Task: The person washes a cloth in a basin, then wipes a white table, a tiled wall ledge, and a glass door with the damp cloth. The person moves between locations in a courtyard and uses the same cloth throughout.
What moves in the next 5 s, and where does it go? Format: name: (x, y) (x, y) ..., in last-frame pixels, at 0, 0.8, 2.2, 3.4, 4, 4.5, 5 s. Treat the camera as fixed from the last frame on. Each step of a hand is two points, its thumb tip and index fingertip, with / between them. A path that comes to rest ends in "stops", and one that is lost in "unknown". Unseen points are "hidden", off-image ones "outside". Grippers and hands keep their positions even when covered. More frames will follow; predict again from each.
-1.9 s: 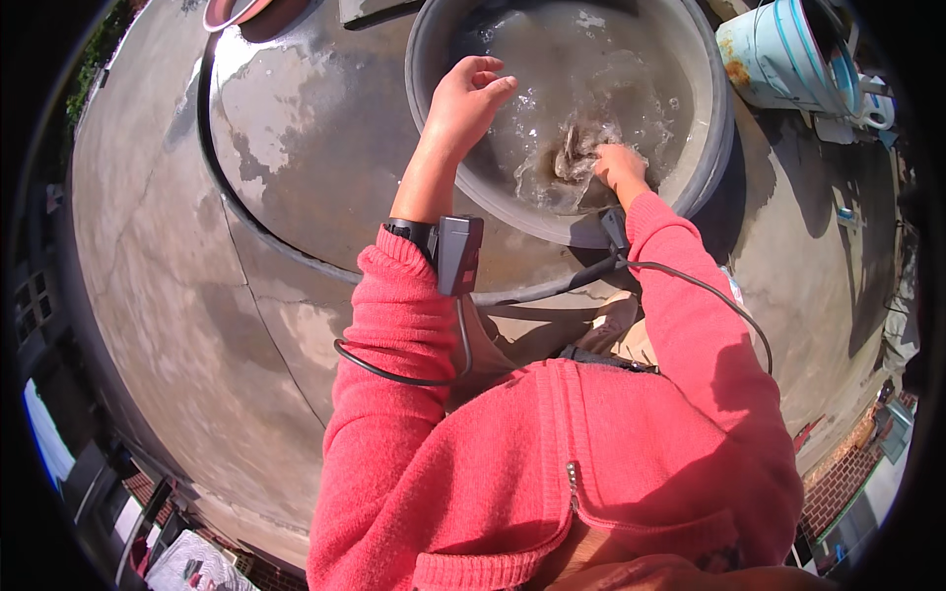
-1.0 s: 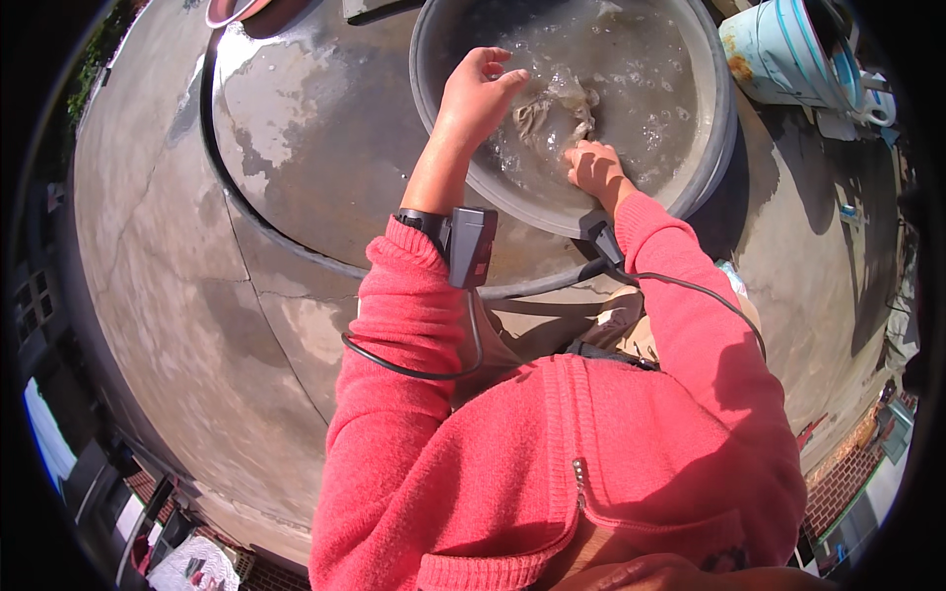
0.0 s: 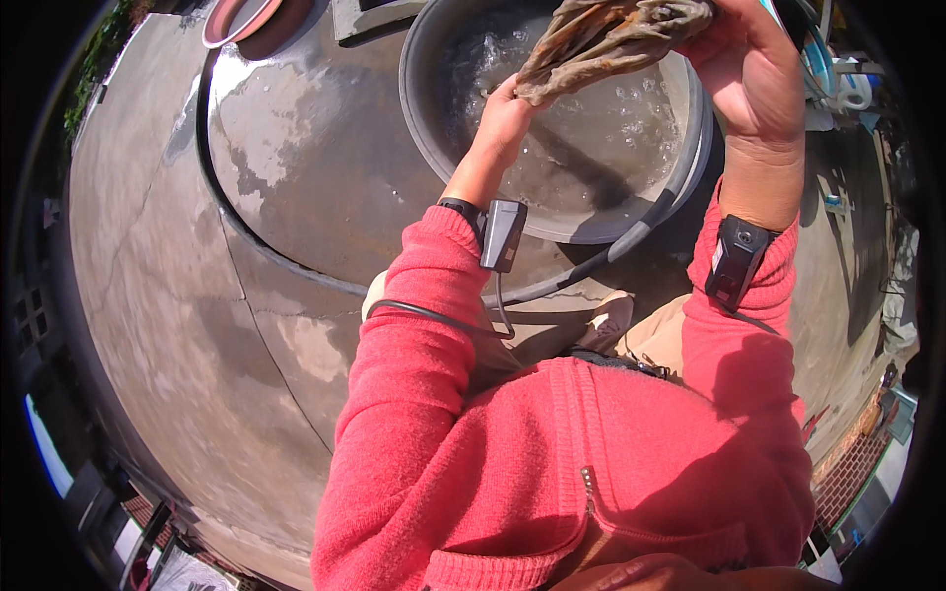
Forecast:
gray and orange cloth: (606, 41) (515, 100) (558, 81) (536, 97) (538, 161) (571, 114) (545, 131)
left hand: (545, 90)/(543, 71) (502, 91)/(518, 80) (568, 98)/(558, 65) (455, 53)/(481, 61) (487, 72)/(442, 62) (488, 68)/(462, 60) (489, 65)/(473, 57)
right hand: (717, 0)/outside (523, 108)/(529, 96) (568, 58)/(545, 62) (592, 71)/(576, 87) (560, 159)/(559, 159) (592, 98)/(584, 90) (563, 170)/(559, 164)

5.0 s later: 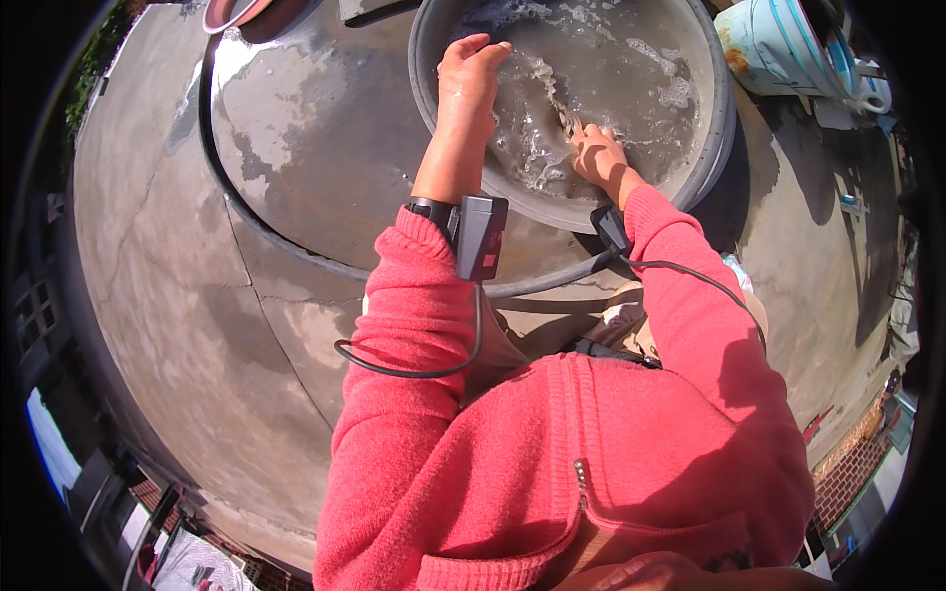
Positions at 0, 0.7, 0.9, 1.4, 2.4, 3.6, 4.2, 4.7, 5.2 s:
gray and orange cloth: (562, 115) (591, 70) (605, 38) (578, 85) (576, 115) (607, 117) (586, 113) (612, 113) hidden
left hand: (506, 44)/(488, 36) (610, 108)/(581, 44) (594, 96)/(578, 58) (561, 87)/(577, 64) (552, 72)/(579, 71) (624, 113)/(604, 103) (574, 54)/(579, 43) (630, 117)/(607, 102) (613, 109)/(602, 106)
right hand: (580, 156)/(576, 149) (612, 62)/(593, 49) (673, 9)/outside (616, 68)/(589, 66) (575, 79)/(568, 62) (607, 90)/(586, 92) (596, 64)/(579, 51) (609, 80)/(592, 90) (602, 95)/(588, 100)

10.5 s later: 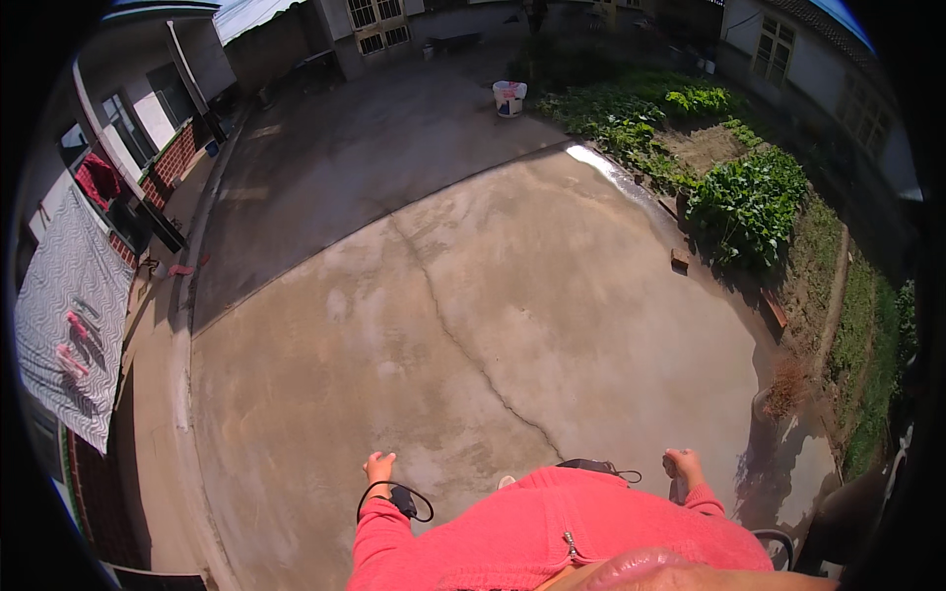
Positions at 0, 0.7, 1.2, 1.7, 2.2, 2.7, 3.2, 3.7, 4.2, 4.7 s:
gray and orange cloth: hidden hidden (491, 155) (449, 130) (429, 113) (463, 59) (417, 88) (404, 79) (426, 58) (444, 47)
left hand: (392, 455)/(379, 453) (420, 383)/(417, 390) (463, 178)/(460, 165) (451, 134)/(449, 131) (422, 122)/(418, 122) (391, 121)/(388, 124) (392, 101)/(388, 104) (389, 87)/(391, 86) (399, 79)/(402, 82) (408, 75)/(409, 77)
right hand: (667, 451)/(671, 457) (633, 289)/(641, 287) (488, 144)/(486, 153) (451, 122)/(450, 132) (436, 101)/(436, 101) (481, 59)/(482, 58) (422, 78)/(422, 78) (409, 71)/(411, 72) (431, 51)/(431, 52) (446, 45)/(446, 46)

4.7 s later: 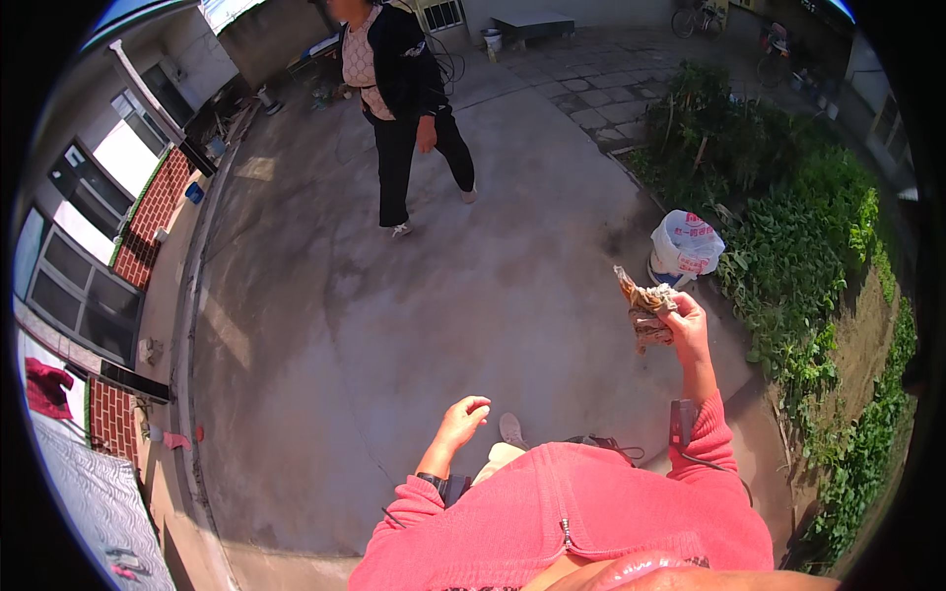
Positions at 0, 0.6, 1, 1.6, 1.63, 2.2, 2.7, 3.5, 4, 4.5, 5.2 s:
gray and orange cloth: (649, 310) (567, 176) (564, 135) (541, 97) (541, 97) (533, 79) (549, 39) (551, 20) (552, 16) (539, 9) (537, 3)
left hand: (487, 408)/(489, 403) (527, 231)/(516, 192) (556, 157)/(554, 157) (552, 87)/(554, 87) (553, 87)/(553, 89) (543, 76)/(540, 79) (556, 37)/(551, 35) (544, 18)/(550, 18) (544, 15)/(550, 14) (532, 5)/(535, 5) (534, 1)/(534, 2)
right hand: (663, 307)/(661, 302) (574, 174)/(574, 175) (579, 110)/(576, 108) (541, 114)/(536, 113) (539, 114)/(534, 114) (553, 80)/(545, 75) (555, 39)/(544, 42) (561, 17)/(552, 18) (556, 12)/(549, 12) (543, 6)/(537, 8) (562, 7)/(563, 11)

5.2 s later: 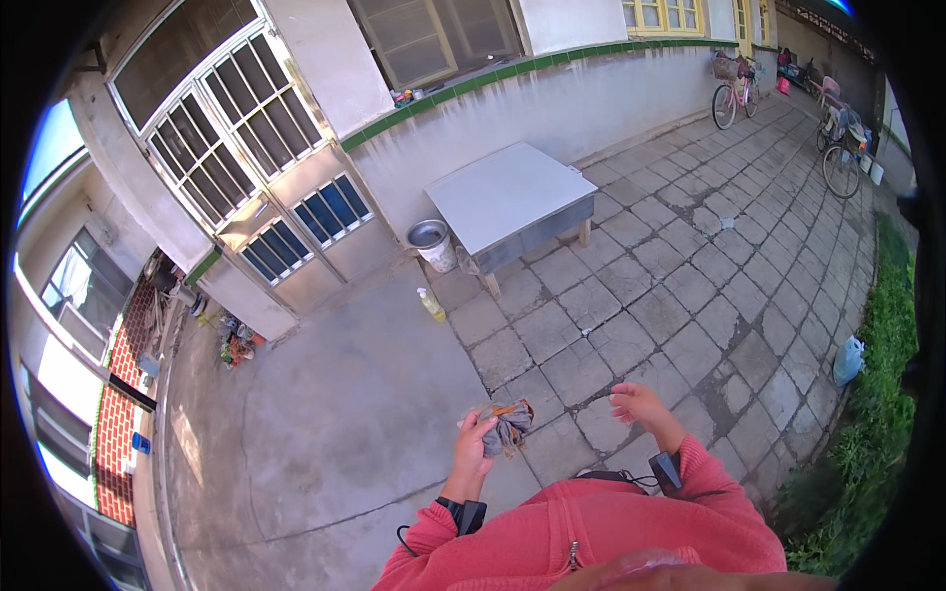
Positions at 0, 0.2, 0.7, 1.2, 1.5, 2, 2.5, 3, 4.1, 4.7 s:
gray and orange cloth: (507, 427) (544, 386) (589, 298) (601, 235) (620, 188) (578, 168) (509, 180) (493, 211) (485, 203) (522, 211)
left hand: (494, 419)/(491, 409) (529, 383)/(532, 371) (578, 278)/(586, 276) (589, 222)/(591, 226) (594, 186)/(593, 192) (580, 177)/(570, 168) (511, 174)/(494, 184) (502, 215)/(482, 227) (500, 197)/(489, 196) (530, 213)/(524, 209)
right hand: (611, 398)/(612, 391) (588, 372)/(587, 356) (600, 287)/(596, 290) (614, 226)/(613, 227) (627, 183)/(630, 185) (582, 157)/(580, 160) (570, 152)/(569, 156) (557, 154)/(556, 159) (548, 183)/(550, 189) (574, 177)/(577, 183)

